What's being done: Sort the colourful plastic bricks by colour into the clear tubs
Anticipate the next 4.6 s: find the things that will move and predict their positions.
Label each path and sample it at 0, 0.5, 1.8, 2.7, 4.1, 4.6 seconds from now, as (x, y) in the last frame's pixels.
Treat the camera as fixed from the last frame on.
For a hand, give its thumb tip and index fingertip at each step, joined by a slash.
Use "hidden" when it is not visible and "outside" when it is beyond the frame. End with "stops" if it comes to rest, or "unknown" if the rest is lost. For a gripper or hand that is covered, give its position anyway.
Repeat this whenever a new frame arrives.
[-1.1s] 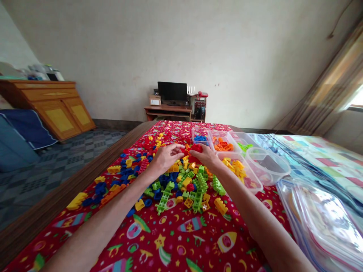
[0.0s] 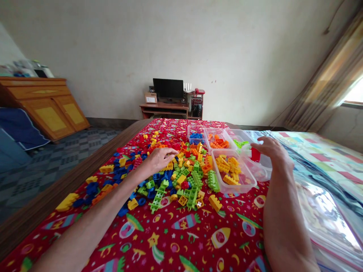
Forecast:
handful of red bricks: (255, 154) (257, 162) stops
handful of red bricks: hidden hidden (177, 161) (185, 159) (187, 155) (182, 161)
left hand: (175, 155)/(178, 155) (182, 187)/(184, 183) (176, 164)/(175, 164) (160, 157)/(159, 153) (169, 156)/(168, 154) (178, 165)/(183, 147)
right hand: (252, 143)/(255, 142) (198, 153)/(196, 157) (180, 166)/(179, 160) (182, 151)/(183, 155) (180, 154)/(183, 158) (181, 159)/(178, 159)

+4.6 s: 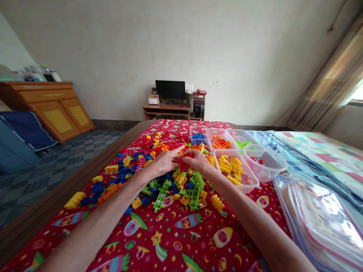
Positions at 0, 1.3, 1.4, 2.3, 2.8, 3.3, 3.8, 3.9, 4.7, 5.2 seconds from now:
handful of red bricks: (184, 161) hidden hidden (257, 161) stops
left hand: (181, 165)/(185, 147) (160, 164)/(163, 159) (160, 164)/(163, 159) (164, 160)/(165, 159) (166, 165)/(167, 165) (170, 156)/(170, 157) (178, 155)/(179, 154) (170, 150)/(171, 150) (177, 153)/(178, 152) (188, 152)/(190, 146)
right hand: (183, 159)/(181, 159) (238, 129)/(235, 132) (225, 132)/(222, 136) (191, 164)/(189, 167) (197, 147)/(193, 148) unknown

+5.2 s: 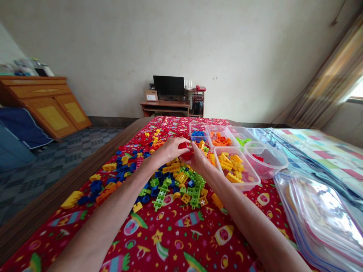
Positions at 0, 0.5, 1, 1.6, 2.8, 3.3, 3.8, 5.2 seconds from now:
handful of red bricks: (185, 150) (188, 154) (211, 135) (269, 151) (259, 158) (259, 158) (259, 158) hidden
handful of yellow bricks: hidden hidden hidden hidden (180, 160) (187, 153) (197, 146) (231, 161)
left hand: (188, 149)/(191, 143) (189, 153)/(192, 132) (170, 150)/(174, 145) (169, 149)/(173, 145) (176, 164)/(179, 156) (188, 156)/(185, 139) (174, 166)/(177, 163) (183, 165)/(189, 162)
right hand: (190, 142)/(186, 146) (186, 148)/(187, 146) (208, 130)/(207, 129) (264, 143)/(261, 145) (192, 159)/(184, 157) (182, 149)/(188, 158) (199, 135)/(199, 143) (226, 138)/(228, 140)

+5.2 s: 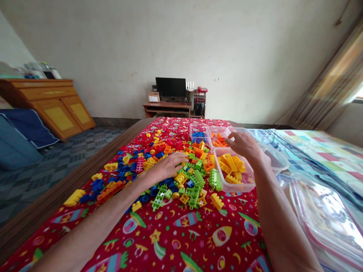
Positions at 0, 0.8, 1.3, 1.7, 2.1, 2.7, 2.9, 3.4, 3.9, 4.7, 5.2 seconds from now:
handful of yellow bricks: hidden hidden (179, 178) (180, 171) (186, 161) (188, 158) (188, 158) (189, 159) (195, 148) (217, 156) (228, 160)
left hand: (182, 165)/(189, 162) (178, 164)/(185, 161) (175, 161)/(175, 163) (171, 153)/(174, 148) (181, 158)/(183, 150) (173, 164)/(176, 159) (174, 164)/(177, 162) (177, 156)/(177, 149) (180, 154)/(181, 151) (171, 162)/(173, 163) (175, 161)/(175, 163)
right hand: (226, 139)/(227, 141) (197, 160)/(194, 159) (180, 183)/(178, 175) (181, 174)/(179, 168) (184, 155)/(181, 153) (185, 156)/(184, 158) (184, 156)/(185, 159) (184, 161)/(182, 154) (195, 150)/(192, 145) (209, 145)/(206, 146) (195, 166)/(187, 164)

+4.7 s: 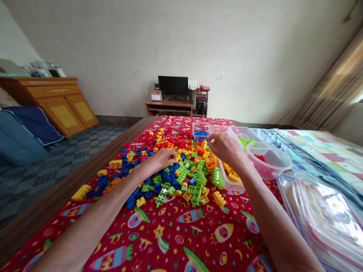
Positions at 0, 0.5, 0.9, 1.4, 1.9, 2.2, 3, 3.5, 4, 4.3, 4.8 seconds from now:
handful of yellow bricks: (219, 154) (231, 159) hidden hidden hidden hidden hidden hidden hidden hidden hidden
handful of small yellow bricks: hidden hidden (185, 158) (190, 156) (190, 157) (191, 157) (190, 158) (198, 149) (229, 126) hidden hidden
left hand: (174, 160)/(175, 161) (177, 159)/(178, 161) (183, 160)/(182, 162) (177, 166)/(179, 163) (178, 172)/(179, 169) (180, 155)/(178, 153) (188, 152)/(192, 143) (184, 161)/(186, 156) (183, 162)/(187, 155) stops
right hand: (211, 143)/(208, 145) (197, 164)/(190, 162) (188, 162)/(182, 156) (193, 160)/(188, 157) (189, 159)/(192, 158) (186, 160)/(186, 154) (187, 149)/(188, 151) (195, 139)/(201, 142) (226, 122)/(230, 123) (222, 131)/(227, 131) (222, 133)/(225, 133)

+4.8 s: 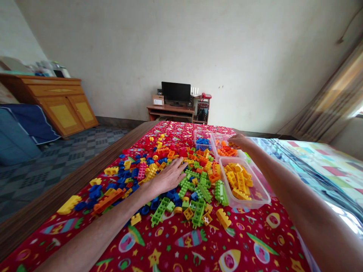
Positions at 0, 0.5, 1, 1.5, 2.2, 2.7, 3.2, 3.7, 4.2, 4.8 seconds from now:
long orange brick: (109, 199) (109, 199) (109, 199) (109, 199) (109, 199) (109, 199) (109, 199) (126, 206) stops
left hand: (185, 175)/(188, 165) (184, 175)/(188, 165) (185, 174)/(189, 164) (168, 154)/(171, 146) (135, 163)/(136, 159) (175, 156)/(176, 154) unknown
right hand: (226, 142)/(230, 143) (226, 145)/(230, 145) (231, 161)/(231, 158) (181, 182)/(177, 175) (183, 186)/(180, 183) (184, 185)/(182, 184) (184, 185)/(183, 186) (184, 185)/(182, 185) (185, 186)/(181, 185) (185, 187)/(179, 183)

